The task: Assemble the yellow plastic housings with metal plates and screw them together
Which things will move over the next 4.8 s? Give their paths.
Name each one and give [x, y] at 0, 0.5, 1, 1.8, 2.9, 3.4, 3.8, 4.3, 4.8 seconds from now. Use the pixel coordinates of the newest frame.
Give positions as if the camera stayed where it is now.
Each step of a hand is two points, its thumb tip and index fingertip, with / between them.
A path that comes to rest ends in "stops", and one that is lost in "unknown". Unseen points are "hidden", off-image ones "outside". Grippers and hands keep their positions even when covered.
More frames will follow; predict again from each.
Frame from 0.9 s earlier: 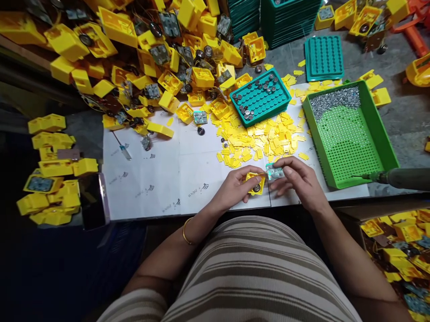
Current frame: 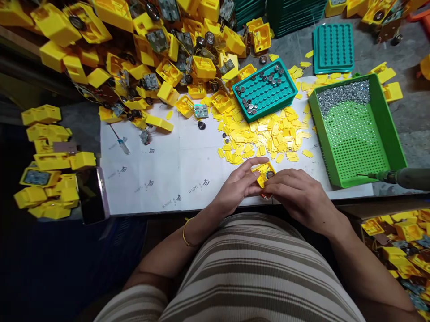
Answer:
yellow plastic housing: [265, 174] [264, 178] [267, 179] [269, 181] [268, 173] [266, 169] [286, 173] [310, 172] [308, 170]
small circuit board with metal plates: hidden hidden [267, 186] [271, 183] [269, 176] [267, 169] [287, 173] [310, 172] [308, 170]
grey electric screwdriver: [410, 178] [410, 178] [410, 178] [410, 178] [410, 178] [410, 178] outside outside outside
left hand: [262, 172]/[267, 162] [268, 180]/[265, 168] [268, 186]/[271, 173] [269, 185]/[275, 170] [274, 179]/[269, 163] [269, 172]/[268, 162] [292, 174]/[288, 164] [319, 174]/[310, 166] [316, 172]/[309, 165]
right hand: [274, 196]/[261, 193] [276, 197]/[263, 197] [276, 195]/[268, 191] [280, 180]/[273, 174] [276, 178]/[271, 170] unknown

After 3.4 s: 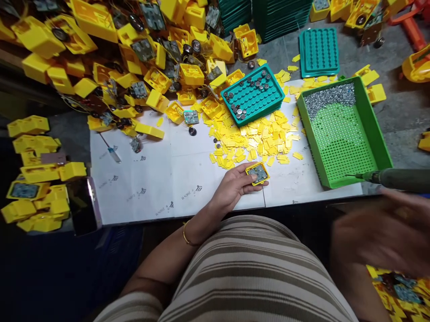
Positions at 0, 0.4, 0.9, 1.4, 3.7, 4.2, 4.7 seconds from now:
yellow plastic housing: [257, 174] [277, 176] [300, 174] [298, 172] [313, 184] [264, 179] [234, 187]
small circuit board with metal plates: [257, 174] [278, 177] [300, 174] [298, 172] [313, 185] [264, 182] hidden
grey electric screwdriver: [403, 180] outside outside outside hidden hidden [364, 179]
left hand: [260, 176]/[259, 166] [282, 178]/[279, 167] [308, 176]/[301, 168] [306, 174]/[300, 166] [311, 189]/[316, 185] [257, 168]/[268, 173] [236, 196]/[239, 177]

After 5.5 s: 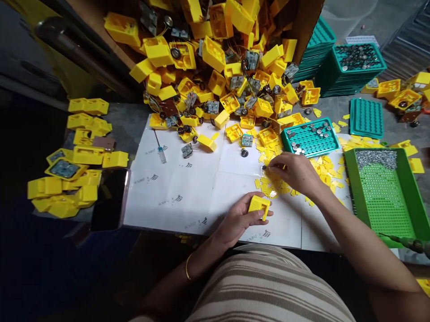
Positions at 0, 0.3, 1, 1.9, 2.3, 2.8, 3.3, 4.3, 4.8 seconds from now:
yellow plastic housing: [259, 207] [256, 202] [248, 188] [253, 180] [255, 181] [257, 181] [258, 181] [247, 183] [253, 184]
left hand: [267, 211]/[263, 198] [264, 206]/[260, 194] [254, 189]/[251, 179] [259, 182]/[256, 172] [258, 182]/[256, 172] [262, 183]/[256, 171] [269, 184]/[261, 172] [248, 183]/[248, 172] [253, 185]/[254, 174]
right hand: [271, 168]/[267, 169] [266, 167]/[261, 168] [267, 168]/[263, 170] [262, 179]/[262, 179] [264, 181]/[265, 182] [273, 179]/[273, 181] [270, 181]/[267, 181] [272, 175]/[270, 179] [269, 186]/[265, 182]

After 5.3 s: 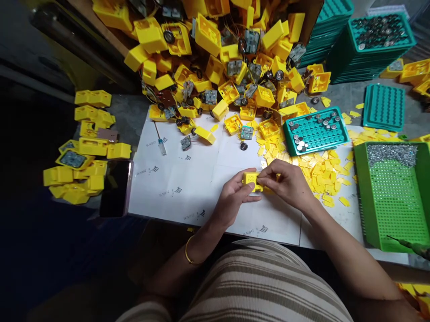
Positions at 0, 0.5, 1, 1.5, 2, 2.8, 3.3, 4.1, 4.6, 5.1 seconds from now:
yellow plastic housing: [252, 181] [239, 175] [237, 175] [228, 178] [238, 181] [250, 180] [253, 180] [292, 193] [299, 198] [303, 201]
yellow plastic housing with wired board: [233, 124] [233, 124] [233, 124] [233, 124] [238, 144] [249, 154] stops
left hand: [256, 183]/[257, 171] [239, 175]/[243, 165] [236, 176]/[240, 166] [227, 178]/[231, 167] [240, 181]/[241, 170] [251, 181]/[253, 169] [255, 180]/[256, 169] [296, 193]/[295, 182] [303, 199]/[302, 188] [308, 201]/[306, 192]
right hand: [259, 180]/[260, 181] [244, 142]/[243, 147] [242, 152]/[235, 149] [234, 148]/[235, 146] [253, 148]/[255, 153] [268, 157]/[264, 158] [277, 154]/[270, 148] [327, 196]/[313, 185] [333, 205]/[318, 189] [328, 206]/[323, 198]

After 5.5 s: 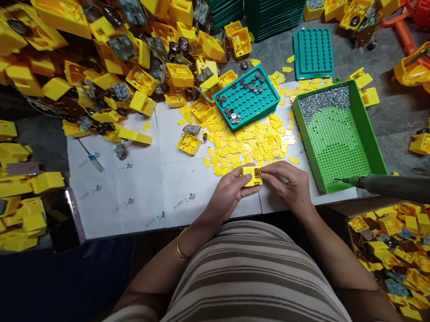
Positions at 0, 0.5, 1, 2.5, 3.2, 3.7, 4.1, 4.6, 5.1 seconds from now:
yellow plastic housing: [251, 176] [249, 175] [255, 184] [239, 181] [250, 171] [247, 176] [314, 192] [324, 191] [293, 189]
grey electric screwdriver: [396, 186] [396, 186] [396, 186] [396, 186] [396, 186] [396, 186] outside outside outside
flat yellow battery cover: hidden hidden hidden [256, 153] [254, 168] [248, 174] [317, 189] [327, 190] [297, 189]
left hand: [252, 174]/[257, 167] [256, 176]/[258, 165] [260, 188]/[262, 175] [243, 180]/[237, 170] [249, 176]/[247, 159] [250, 170]/[247, 166] [321, 200]/[324, 188] [333, 203]/[341, 198] [300, 185]/[301, 184]
right hand: [262, 174]/[258, 173] [259, 177]/[256, 180] [258, 190]/[260, 177] [255, 157]/[255, 159] [253, 175]/[257, 172] [254, 177]/[247, 175] [408, 192]/outside outside outside

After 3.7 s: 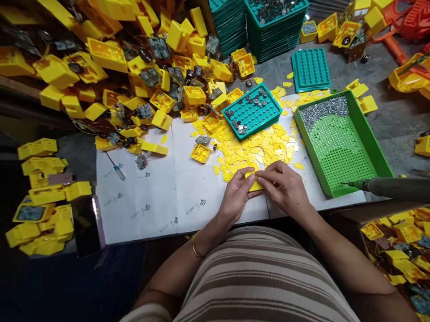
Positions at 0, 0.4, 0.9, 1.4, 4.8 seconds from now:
yellow plastic housing: [255, 181] [320, 193] [330, 193] [301, 192] hidden
grey electric screwdriver: [399, 188] outside outside outside [379, 203]
flat yellow battery cover: [257, 178] [323, 190] [333, 191] [304, 192] hidden
left hand: [258, 175]/[255, 171] [328, 201]/[330, 190] [340, 204]/[348, 200] [307, 188]/[308, 187] [195, 174]/[188, 158]
right hand: [262, 181]/[256, 179] [414, 191]/outside outside outside [229, 163]/[223, 156]

